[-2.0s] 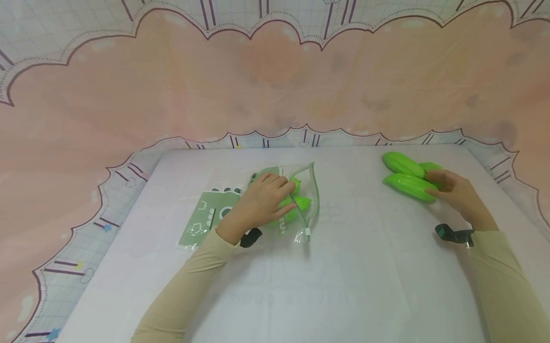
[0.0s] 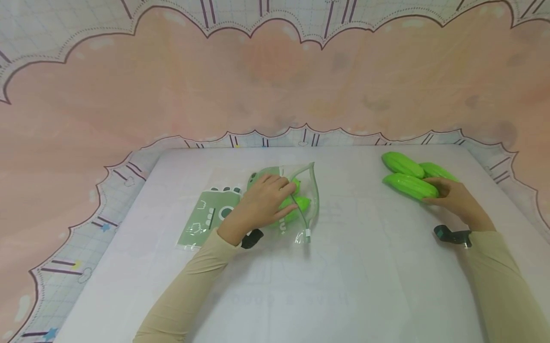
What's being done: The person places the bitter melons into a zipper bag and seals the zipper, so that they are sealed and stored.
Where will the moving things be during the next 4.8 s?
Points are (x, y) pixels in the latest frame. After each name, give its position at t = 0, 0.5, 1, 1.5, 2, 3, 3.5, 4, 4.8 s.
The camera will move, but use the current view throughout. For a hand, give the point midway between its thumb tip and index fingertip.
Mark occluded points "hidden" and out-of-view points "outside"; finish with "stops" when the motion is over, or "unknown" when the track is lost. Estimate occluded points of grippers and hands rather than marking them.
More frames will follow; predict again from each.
green bitter melon: (411, 187) (410, 186) (410, 186) (410, 186) (410, 185) (410, 183) (411, 173) (403, 169) (388, 172)
right hand: (412, 191) (412, 190) (412, 190) (411, 190) (412, 189) (414, 187) (416, 178) (408, 174) (394, 173)

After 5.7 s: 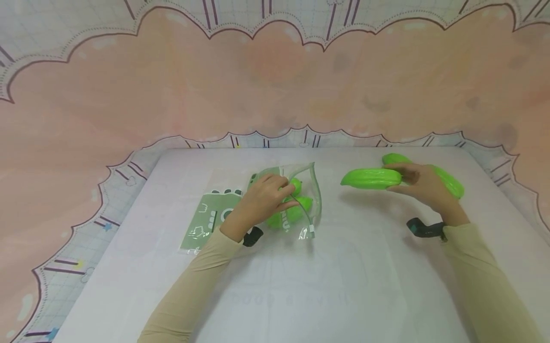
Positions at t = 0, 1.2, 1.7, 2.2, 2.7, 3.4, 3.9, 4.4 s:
green bitter melon: (372, 179) (355, 186) (349, 189) (343, 192) (337, 195) (327, 196) (322, 197) (317, 196)
right hand: (377, 178) (360, 184) (351, 187) (346, 191) (340, 192) (329, 192) (325, 191) (322, 189)

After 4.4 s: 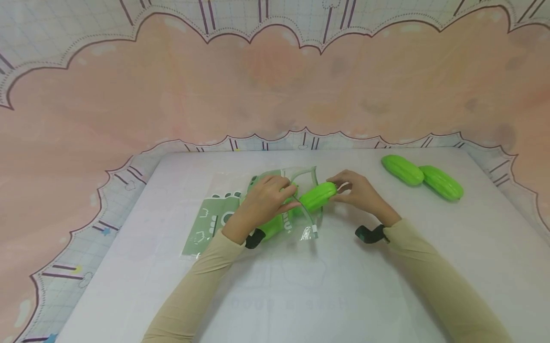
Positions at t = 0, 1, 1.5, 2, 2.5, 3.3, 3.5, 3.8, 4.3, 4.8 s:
green bitter melon: (315, 198) (300, 194) (294, 192) stops
right hand: (321, 191) (307, 189) (302, 191) (309, 188) (321, 183) (354, 168) (364, 165) (379, 162) (397, 162) (406, 166)

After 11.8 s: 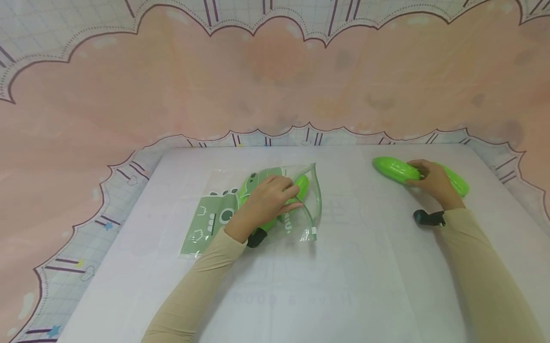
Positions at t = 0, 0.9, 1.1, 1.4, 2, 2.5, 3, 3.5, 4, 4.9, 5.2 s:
green bitter melon: (397, 170) (397, 171) (396, 171) (395, 172) (395, 169) (395, 168) (395, 167) (392, 166) (387, 166) (376, 166) (371, 167)
right hand: (397, 173) (396, 174) (397, 173) (396, 174) (399, 172) (399, 170) (399, 168) (397, 168) (393, 167) (381, 166) (376, 167)

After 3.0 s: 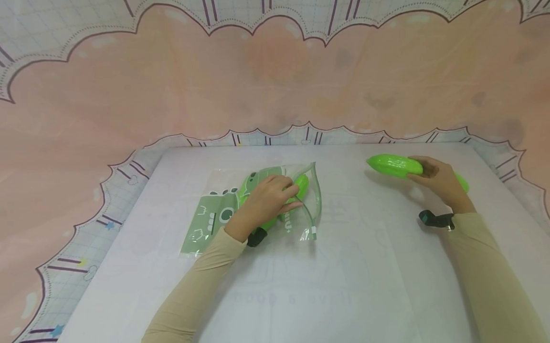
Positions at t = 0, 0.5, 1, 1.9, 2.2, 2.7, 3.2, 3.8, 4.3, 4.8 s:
green bitter melon: (394, 166) (392, 165) (387, 165) (375, 165) (370, 166) (360, 171) (353, 174) (349, 176) (345, 179) (341, 180)
right hand: (399, 167) (397, 167) (393, 166) (381, 165) (376, 167) (366, 170) (359, 172) (354, 175) (349, 178) (343, 178)

